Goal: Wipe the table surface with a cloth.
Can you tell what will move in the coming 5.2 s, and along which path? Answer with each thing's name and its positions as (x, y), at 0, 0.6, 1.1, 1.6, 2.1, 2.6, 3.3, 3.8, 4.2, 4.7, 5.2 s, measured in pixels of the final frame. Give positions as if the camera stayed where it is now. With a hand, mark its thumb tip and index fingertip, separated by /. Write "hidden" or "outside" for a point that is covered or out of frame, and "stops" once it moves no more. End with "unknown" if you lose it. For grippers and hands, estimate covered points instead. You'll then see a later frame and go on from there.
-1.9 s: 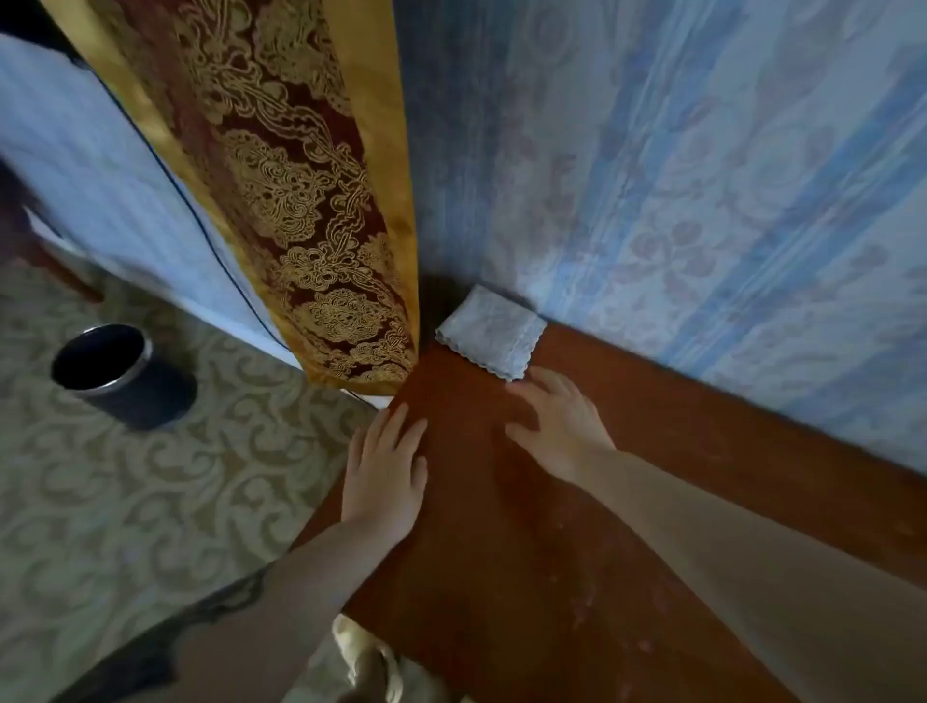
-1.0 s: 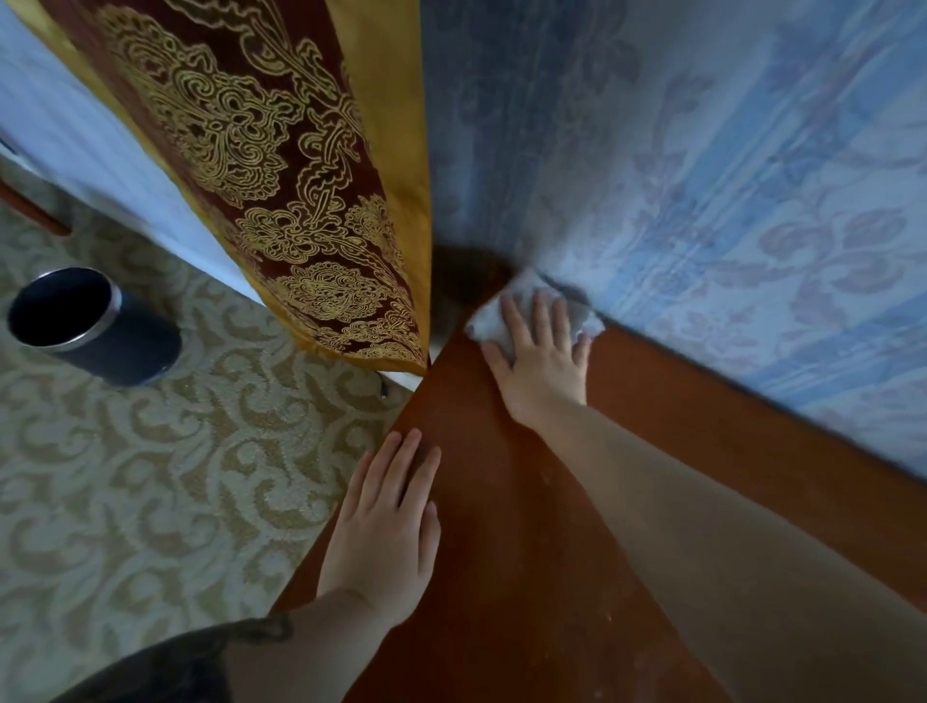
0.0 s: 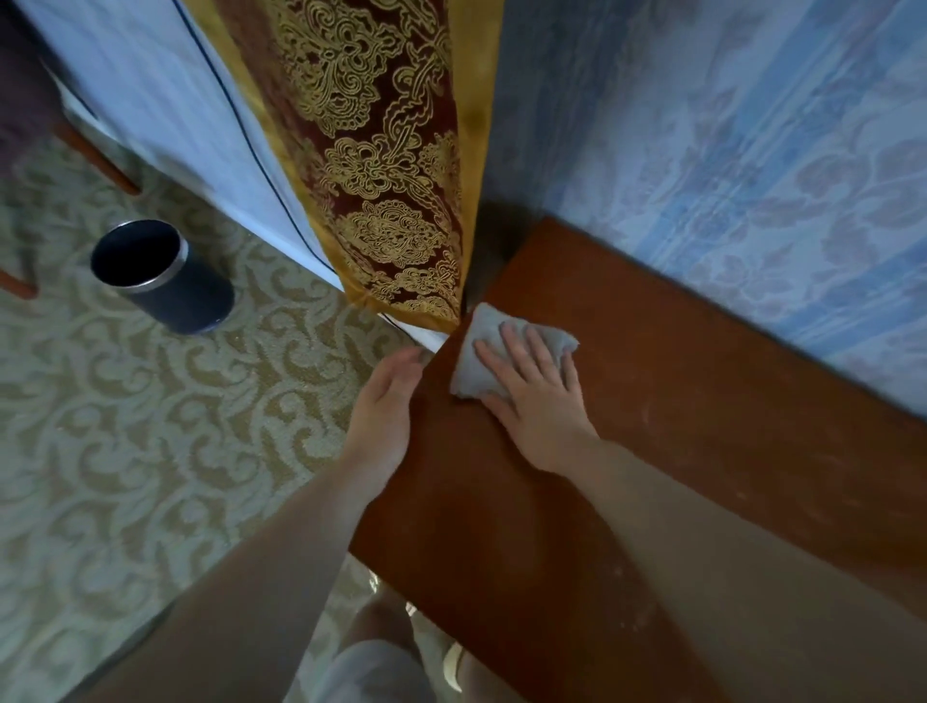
folded grey cloth: (510, 355) (447, 474) (551, 440) (654, 359) (589, 355) (601, 303) (548, 329) (546, 440) (485, 504) (555, 575) outside
left hand: (416, 360)/(429, 343) (421, 389)/(416, 363) (491, 396)/(492, 366) (532, 395)/(518, 351) (532, 401)/(514, 361) (518, 377)/(507, 333) (514, 366)/(504, 353) (484, 420)/(496, 377) (455, 482)/(456, 430) (496, 503)/(488, 435) (537, 531)/(533, 475)
right hand: (488, 387)/(486, 333) (400, 514)/(388, 460) (531, 477)/(518, 420) (608, 377)/(632, 332) (555, 389)/(558, 334) (566, 338)/(568, 288) (531, 373)/(521, 320) (517, 467)/(528, 409) (451, 523)/(477, 462) (497, 584)/(535, 528) outside/(649, 656)

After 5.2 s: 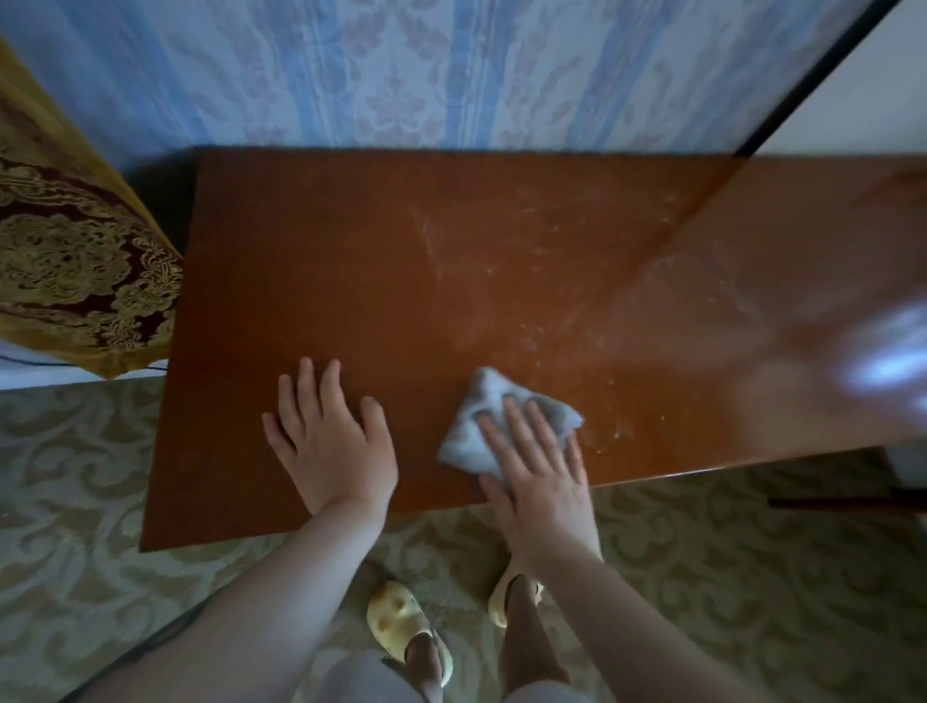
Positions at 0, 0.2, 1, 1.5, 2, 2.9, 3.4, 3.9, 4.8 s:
folded grey cloth: (507, 426) (524, 422) (531, 421) (536, 370) (745, 382) (493, 379) (464, 336) (601, 317) (429, 262)
left hand: (359, 399)/(331, 364) (424, 413)/(406, 368) (449, 400)/(429, 370) (444, 401)/(420, 373) (436, 402)/(395, 376) (411, 406)/(374, 396) (417, 408)/(377, 397) (404, 367)/(372, 352) (388, 287)/(362, 261)
right hand: (486, 471)/(485, 413) (488, 460)/(500, 403) (507, 460)/(506, 402) (523, 409)/(517, 354) (701, 391)/(738, 352) (491, 429)/(454, 381) (467, 371)/(436, 330) (576, 349)/(579, 304) (427, 301)/(396, 260)

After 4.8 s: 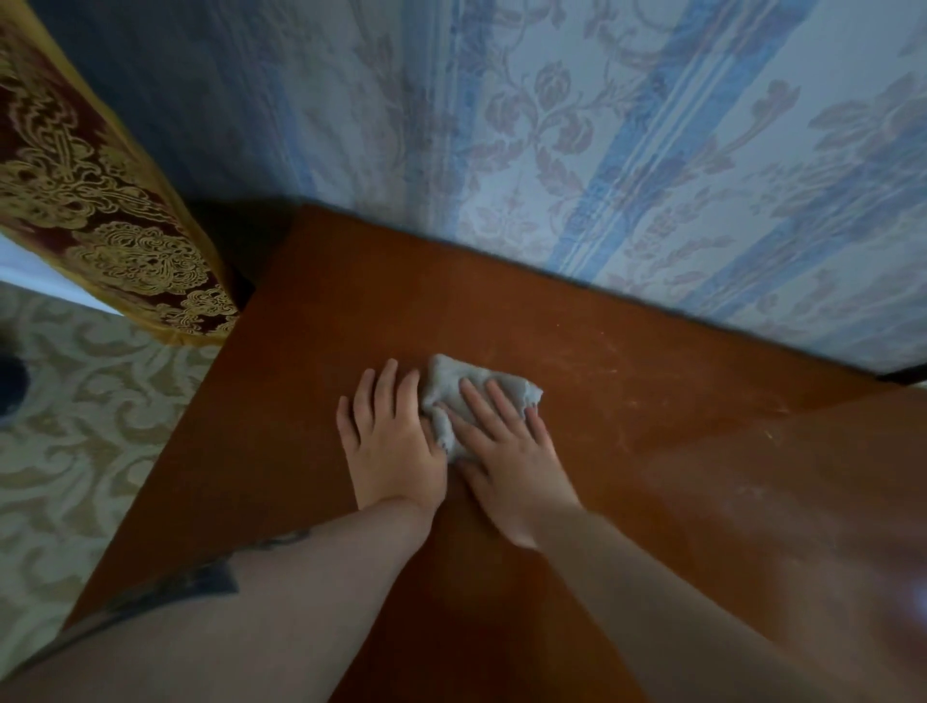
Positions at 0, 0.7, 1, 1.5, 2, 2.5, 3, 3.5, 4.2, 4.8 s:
folded grey cloth: (478, 407) (483, 324) (518, 315) (487, 360) (602, 414) (545, 481) (714, 545) outside outside outside
left hand: (425, 416)/(412, 372) (424, 411)/(408, 373) (424, 412)/(406, 375) (426, 415)/(409, 376) (421, 416)/(410, 372) (437, 431)/(441, 391) (608, 571)/(617, 522) (694, 647)/(678, 577) (683, 639)/(668, 575) (675, 635)/(664, 575)
right hand: (459, 450)/(444, 394) (468, 352)/(454, 303) (487, 342)/(498, 292) (478, 386)/(465, 332) (562, 430)/(591, 384) (518, 513)/(529, 449) (679, 569)/(708, 519) outside outside outside/(849, 673)

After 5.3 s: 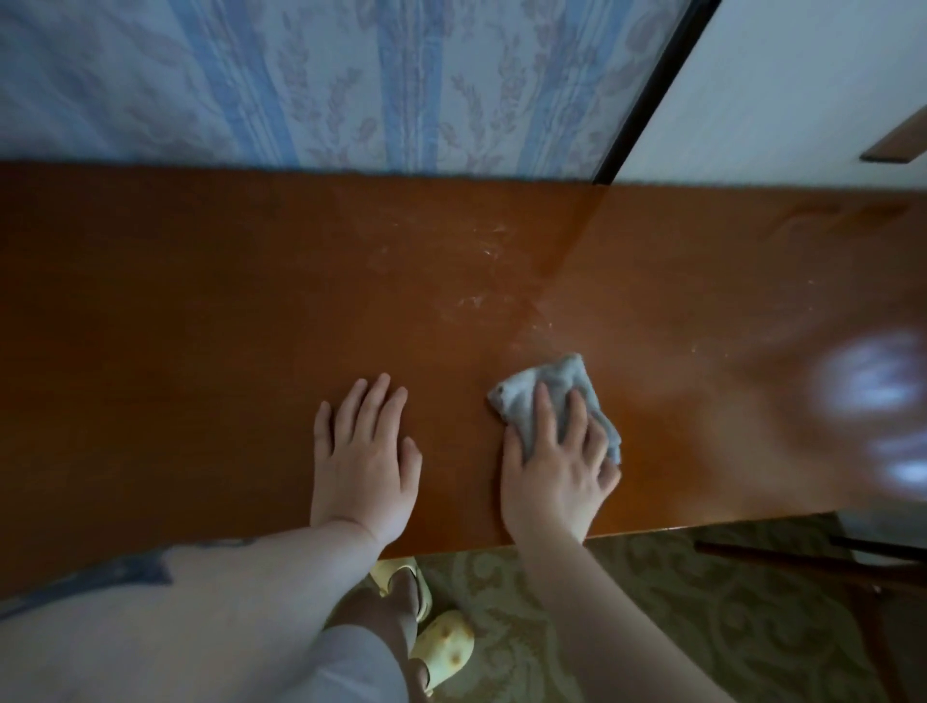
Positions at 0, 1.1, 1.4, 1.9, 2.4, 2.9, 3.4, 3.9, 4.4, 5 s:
folded grey cloth: (558, 412) (659, 478) (579, 380) (648, 404) (618, 395) (678, 354) (528, 300) (550, 330) (672, 413) (604, 368)
left hand: (407, 434)/(400, 393) (405, 433)/(398, 393) (409, 435)/(400, 395) (395, 381)/(390, 362) (372, 336)/(339, 305) (369, 335)/(339, 303) stops
right hand: (514, 425)/(545, 382) (604, 476)/(655, 445) (549, 403)/(574, 356) (601, 395)/(650, 374) (582, 420)/(612, 376) (645, 371)/(675, 336) (502, 326)/(521, 279) (505, 340)/(544, 300) (623, 395)/(673, 384) (569, 396)/(590, 353)

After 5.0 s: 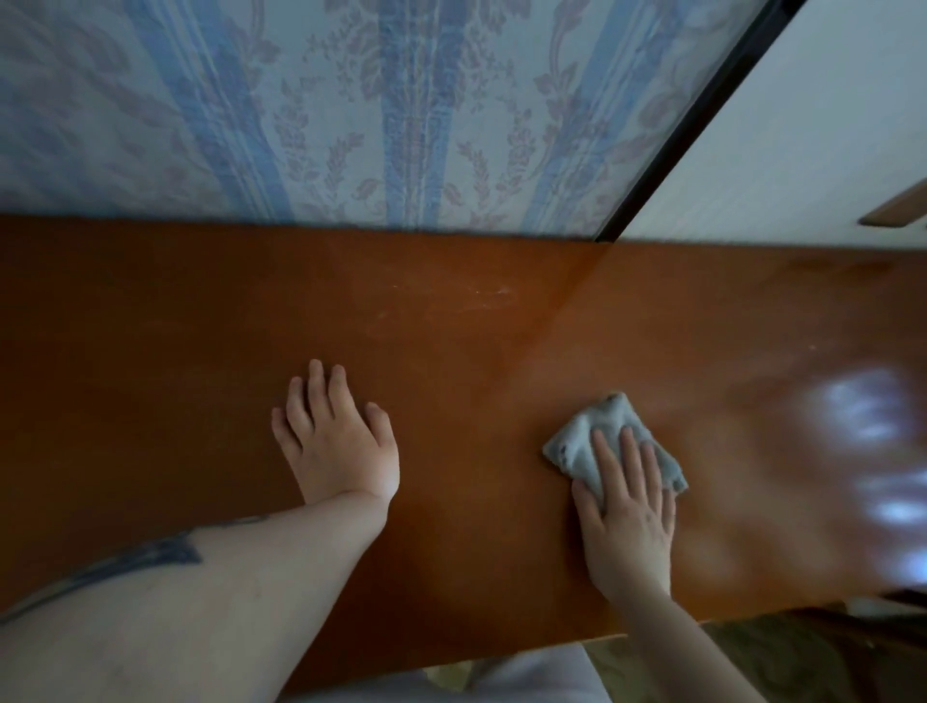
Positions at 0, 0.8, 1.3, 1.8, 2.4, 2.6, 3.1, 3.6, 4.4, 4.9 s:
folded grey cloth: (613, 451) (394, 371) (413, 256) (354, 292) (394, 256) (317, 299) (408, 249) (369, 356) (430, 298) (501, 265)
left hand: (364, 405)/(335, 372) (333, 401)/(299, 375) (346, 402)/(306, 383) (365, 413)/(327, 401) (356, 406)/(315, 385) (354, 407)/(314, 384) (350, 407)/(316, 383) (349, 408)/(310, 388) (347, 410)/(312, 391) (350, 413)/(315, 395)
right hand: (577, 479)/(598, 432) (403, 404)/(364, 363) (398, 290)/(394, 245) (343, 334)/(328, 291) (369, 290)/(371, 244) (319, 340)/(288, 295) (388, 277)/(389, 232) (375, 395)/(337, 351) (419, 336)/(400, 290) (481, 290)/(492, 247)

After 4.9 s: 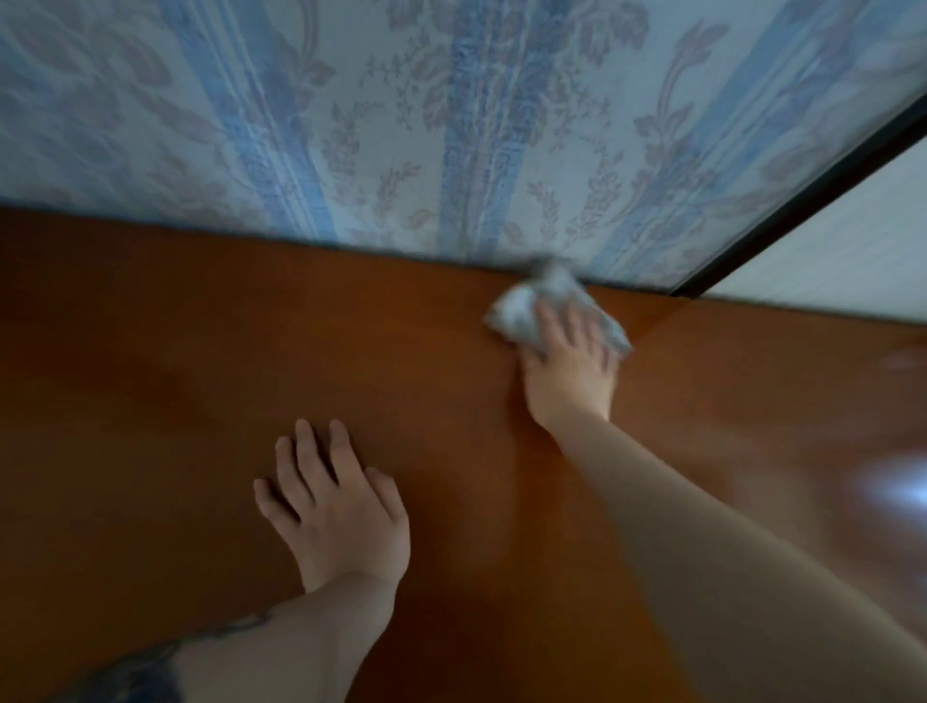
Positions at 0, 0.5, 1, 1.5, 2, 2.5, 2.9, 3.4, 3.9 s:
folded grey cloth: (556, 316) (628, 485) (609, 564) (899, 681) (889, 688) outside outside outside (888, 517)
left hand: (366, 473)/(333, 441) (375, 472)/(353, 425) (591, 599)/(592, 522) (750, 615)/(743, 551) (751, 608)/(739, 542) (749, 604)/(730, 540) (746, 603)/(729, 542) (752, 609)/(727, 548) (759, 482)/(746, 432)
right hand: (529, 343)/(548, 294) (567, 494)/(617, 447) (569, 596)/(586, 525) (845, 668)/(897, 636) (826, 688)/(877, 641) (912, 642)/outside outside (894, 581)/(922, 532) (839, 534)/(868, 483)

